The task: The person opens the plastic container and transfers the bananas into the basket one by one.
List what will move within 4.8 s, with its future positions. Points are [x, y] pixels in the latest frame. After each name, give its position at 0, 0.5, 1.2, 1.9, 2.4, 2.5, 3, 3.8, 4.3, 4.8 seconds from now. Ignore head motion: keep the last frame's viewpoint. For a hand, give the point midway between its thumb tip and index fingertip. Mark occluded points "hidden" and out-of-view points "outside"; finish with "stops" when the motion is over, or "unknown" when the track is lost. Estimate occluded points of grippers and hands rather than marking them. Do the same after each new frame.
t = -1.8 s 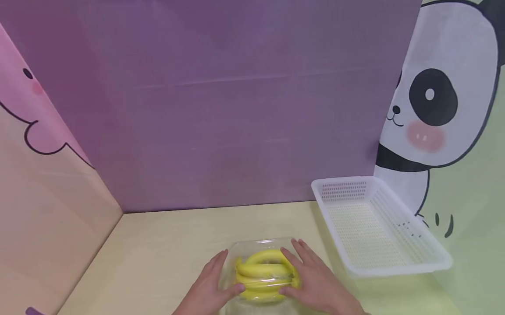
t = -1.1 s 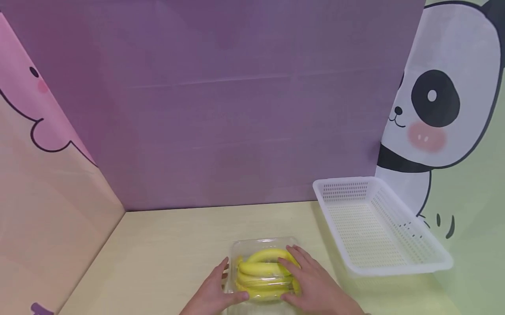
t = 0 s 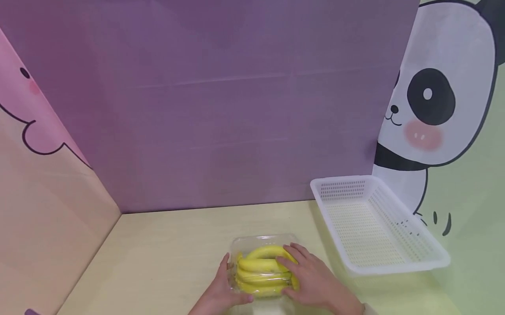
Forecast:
left hand: [233, 269] [233, 269] [234, 270] [233, 270] [233, 269] [233, 269] [232, 269] [236, 262] [239, 261] [235, 266]
right hand: [272, 271] [272, 271] [274, 270] [275, 270] [275, 268] [275, 267] [274, 264] [275, 253] [278, 244] [280, 236]

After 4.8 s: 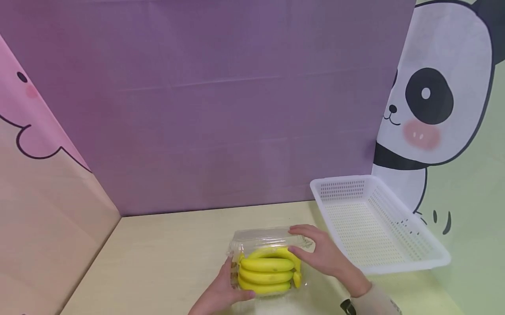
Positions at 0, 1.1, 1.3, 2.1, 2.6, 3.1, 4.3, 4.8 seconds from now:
right hand: [281, 238] [286, 223] [286, 220] [287, 210] [288, 209] [288, 210] [288, 218] [287, 223]

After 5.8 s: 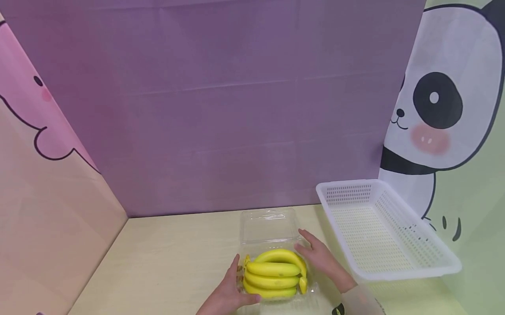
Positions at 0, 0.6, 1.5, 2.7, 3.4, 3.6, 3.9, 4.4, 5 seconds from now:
right hand: [289, 235] [281, 237] [271, 253] [263, 269] [259, 271] [258, 272] [259, 272] [260, 271] [261, 268]

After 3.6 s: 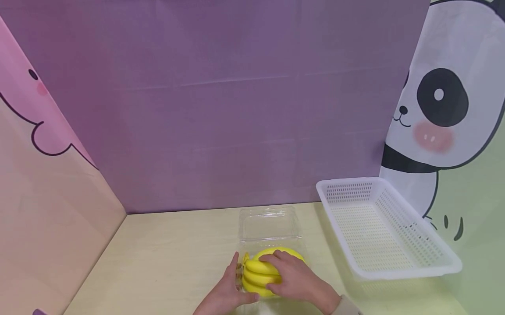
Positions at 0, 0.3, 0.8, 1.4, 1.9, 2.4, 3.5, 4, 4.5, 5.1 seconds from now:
bunch of three yellow bananas: [271, 278] [270, 277] [271, 277] [271, 274] [271, 272] [273, 271] [275, 267] [276, 266] [279, 263] [285, 260]
right hand: [257, 269] [258, 270] [258, 269] [260, 266] [262, 263] [263, 262] [266, 258] [268, 258] [271, 255] [278, 252]

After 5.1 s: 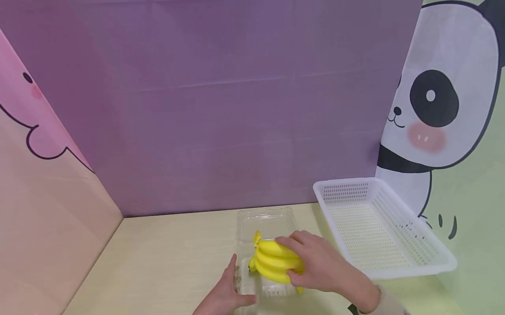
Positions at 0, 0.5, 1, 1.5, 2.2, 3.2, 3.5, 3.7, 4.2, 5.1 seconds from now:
bunch of three yellow bananas: [282, 261] [291, 254] [296, 248] [303, 241] [318, 237] [339, 231] [347, 229] [351, 229] [358, 230] [371, 230]
right hand: [276, 253] [285, 247] [291, 243] [299, 238] [314, 233] [336, 227] [343, 225] [346, 224] [353, 223] [365, 219]

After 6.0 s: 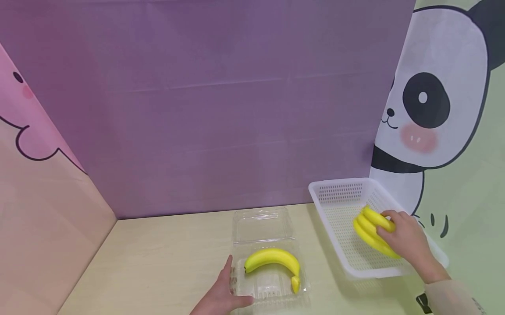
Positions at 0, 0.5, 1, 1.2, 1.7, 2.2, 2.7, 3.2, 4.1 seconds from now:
bunch of three yellow bananas: [377, 233] [383, 240] [387, 244] stops
right hand: [370, 220] [374, 225] [375, 231] [378, 232] [376, 226] [367, 222] [358, 222] [350, 223] [333, 227]

